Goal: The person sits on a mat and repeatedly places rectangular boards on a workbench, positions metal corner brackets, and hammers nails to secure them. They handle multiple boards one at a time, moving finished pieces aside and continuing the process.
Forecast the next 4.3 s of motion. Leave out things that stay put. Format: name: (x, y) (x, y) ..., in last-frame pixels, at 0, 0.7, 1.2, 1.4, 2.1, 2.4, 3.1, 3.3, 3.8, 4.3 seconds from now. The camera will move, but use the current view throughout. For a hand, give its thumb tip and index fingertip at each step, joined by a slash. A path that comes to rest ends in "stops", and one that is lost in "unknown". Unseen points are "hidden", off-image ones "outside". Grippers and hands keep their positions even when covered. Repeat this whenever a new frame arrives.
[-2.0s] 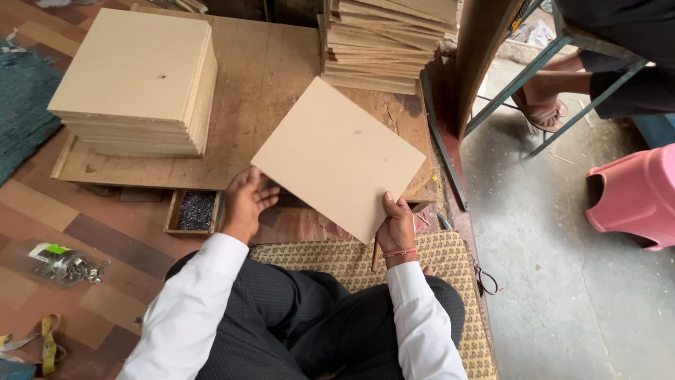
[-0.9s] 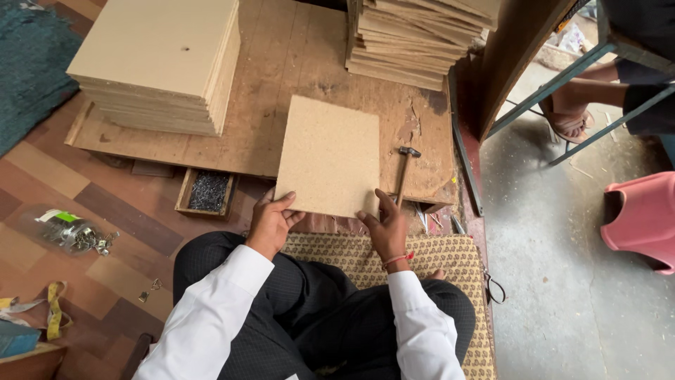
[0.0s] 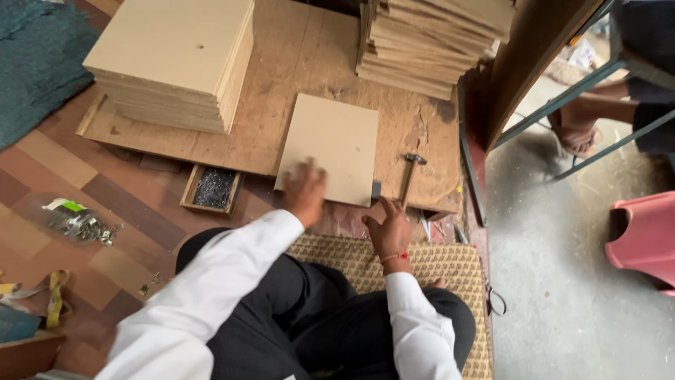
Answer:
tan rectangular board: (330, 148) (340, 137) stops
small metal hanger bracket: hidden hidden hidden hidden hidden hidden (332, 228) (330, 232) (349, 218) (349, 214)
left hand: (317, 190)/(321, 172) (303, 180)/(303, 168) (305, 171)/(296, 154) (311, 172)/(297, 159) (124, 240)/(119, 230) (115, 219)/(120, 229) (326, 224)/(328, 219) (331, 231)/(332, 223) (216, 197)/(221, 191) (223, 193)/(222, 192)
right hand: (365, 219)/(382, 197) (372, 199)/(379, 186) (366, 206)/(380, 181) (361, 208)/(382, 178) (349, 223)/(351, 212) (333, 241)/(338, 230) (343, 227)/(329, 221) (340, 229)/(330, 223) (349, 219)/(346, 223) (353, 218)/(351, 218)

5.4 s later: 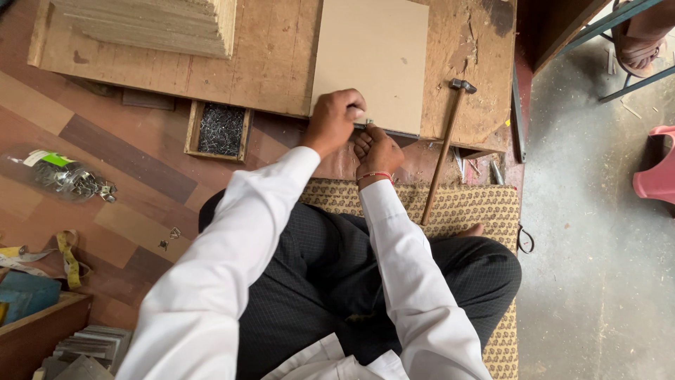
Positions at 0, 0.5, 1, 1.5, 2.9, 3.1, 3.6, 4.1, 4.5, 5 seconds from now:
small wooden-handled hammer: (444, 151) (444, 151) (444, 151) (444, 151) (446, 144) (438, 147) (399, 174) (401, 179) (411, 167) (393, 178)
left hand: (364, 108)/(363, 107) (360, 123)/(366, 121) (362, 117)/(364, 116) (362, 116)/(364, 118) (364, 119)/(366, 122) (364, 119)/(366, 124) (365, 118)/(367, 124) (361, 120)/(365, 124) (366, 118)/(367, 122) (364, 120)/(368, 120)
right hand: (373, 127)/(369, 127) (375, 127)/(368, 132) (374, 126)/(370, 131) (373, 127)/(368, 131) (427, 142)/(439, 138) (435, 158)/(429, 153) (397, 214)/(406, 189) (397, 215)/(406, 191) (404, 209)/(417, 185) (398, 214)/(404, 187)

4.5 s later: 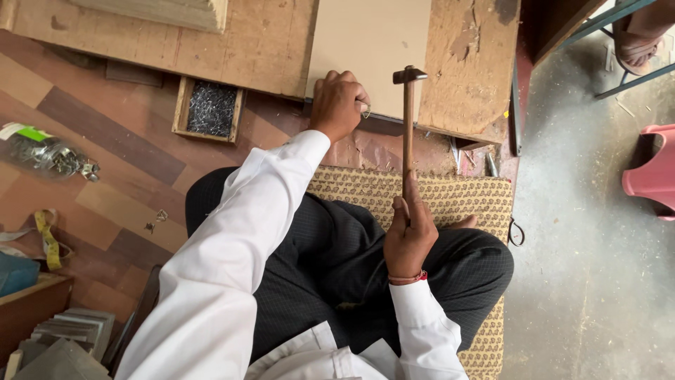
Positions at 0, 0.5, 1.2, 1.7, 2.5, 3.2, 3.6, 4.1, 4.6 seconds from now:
small wooden-handled hammer: (408, 154) (389, 165) (432, 169) (419, 166) (419, 166) (415, 168) (415, 168) (394, 171) (393, 164)
left hand: (363, 103)/(364, 108) (361, 105)/(365, 106) (288, 77)/(286, 77) (217, 117)/(218, 115) (346, 92)/(351, 93) (359, 99)/(360, 105) (360, 107)/(362, 107) stops
right hand: (399, 198)/(413, 174) (392, 202)/(400, 175) (429, 182)/(436, 160) (417, 178)/(422, 160) (414, 178)/(420, 159) (411, 179)/(416, 162) (410, 181)/(416, 164) (390, 206)/(405, 180) (385, 208)/(395, 182)

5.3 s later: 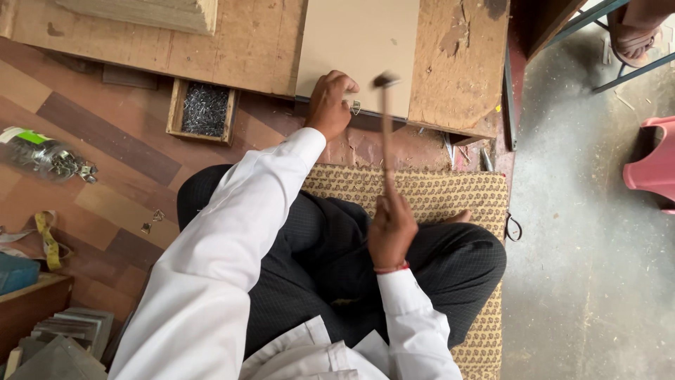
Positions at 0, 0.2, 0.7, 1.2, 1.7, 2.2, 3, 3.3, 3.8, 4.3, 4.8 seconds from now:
tan rectangular board: (359, 44) (359, 44) (359, 44) (358, 53) (359, 56) (359, 56) (359, 56) (357, 54) (353, 21) (373, 58) (375, 53)
small wooden-handled hammer: (387, 156) (400, 155) (394, 169) (383, 163) (375, 169) (389, 163) (388, 163) (401, 171) (417, 178) (415, 178) (401, 166)
left hand: (343, 101)/(352, 92) (344, 101)/(352, 93) (340, 108)/(351, 107) (346, 97)/(343, 112) (350, 97)/(347, 113) (348, 98)/(346, 117) (349, 96)/(347, 115) (346, 95)/(346, 111) (340, 80)/(340, 77) (366, 128)/(356, 93) (335, 107)/(345, 89)
right hand: (381, 199)/(387, 175) (385, 199)/(398, 178) (383, 205)/(400, 179) (381, 205)/(390, 182) (385, 206)/(386, 181) (383, 209)/(389, 183) (383, 208)/(384, 184) (396, 203)/(407, 181) (414, 188)/(424, 170) (411, 187)/(422, 169) (392, 200)/(406, 176)

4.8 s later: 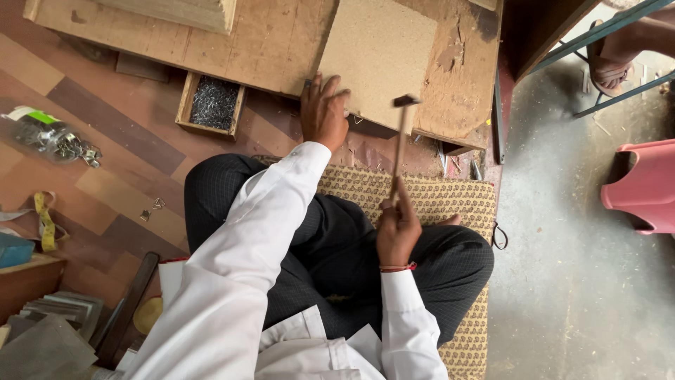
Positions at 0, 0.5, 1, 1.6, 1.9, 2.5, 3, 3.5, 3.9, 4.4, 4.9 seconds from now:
tan rectangular board: (378, 63) (378, 65) (371, 61) (374, 65) (373, 64) (374, 61) (372, 59) (373, 57) (378, 55) (374, 59) (389, 37)
small wooden-handled hammer: (398, 169) (382, 174) (384, 173) (384, 163) (393, 157) (411, 149) (387, 154) (385, 166) (387, 168) (408, 168) (403, 166)
small metal hanger bracket: (358, 119) (358, 119) (358, 119) (358, 119) (358, 119) (358, 119) (358, 119) (358, 119) (358, 119) (375, 121) (374, 121)
left hand: (337, 111)/(347, 95) (354, 111)/(353, 97) (344, 106)/(352, 94) (348, 107)/(353, 99) (346, 103)/(354, 96) (349, 104)/(355, 97) (348, 102)/(353, 102) (345, 104)/(352, 99) (337, 101)/(329, 89) (332, 107)/(319, 100) (334, 78)/(335, 73)
right hand: (387, 201)/(402, 178) (378, 206)/(388, 183) (381, 203)/(392, 181) (386, 202)/(391, 182) (392, 200)/(398, 179) (399, 194)/(411, 175) (388, 193)/(393, 170) (392, 195)/(394, 170) (389, 183)/(393, 164) (405, 178)/(412, 163) (411, 173)/(419, 165)

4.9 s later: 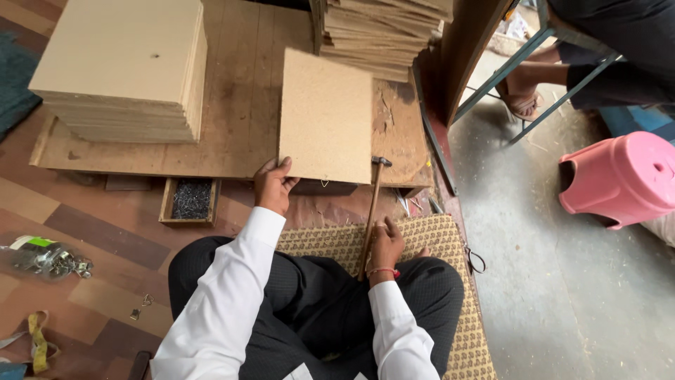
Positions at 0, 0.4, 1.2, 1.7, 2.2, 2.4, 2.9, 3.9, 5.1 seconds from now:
tan rectangular board: (327, 118) (352, 159) outside hidden hidden hidden hidden hidden hidden
tan rectangular board with a dark spot: (119, 44) (119, 44) (119, 44) (119, 44) (119, 44) (92, 48) (128, 88) (314, 149) (334, 149)
small wooden-handled hammer: (371, 216) (363, 229) (363, 229) (363, 229) (372, 212) (389, 199) stops
left hand: (291, 156)/(291, 153) (286, 178)/(293, 175) outside (370, 165)/(364, 150) (192, 96)/(120, 96) (180, 89)/(134, 95) (145, 119)/(139, 113) (274, 186)/(261, 174) (226, 144)/(271, 144)
right hand: (379, 221)/(386, 213) (397, 208)/(384, 198) (408, 207)/(399, 200) (399, 205)/(394, 200) (366, 225)/(370, 214) (384, 209)/(387, 200) (381, 205)/(385, 197) (362, 206)/(364, 198) (387, 204)/(384, 194)

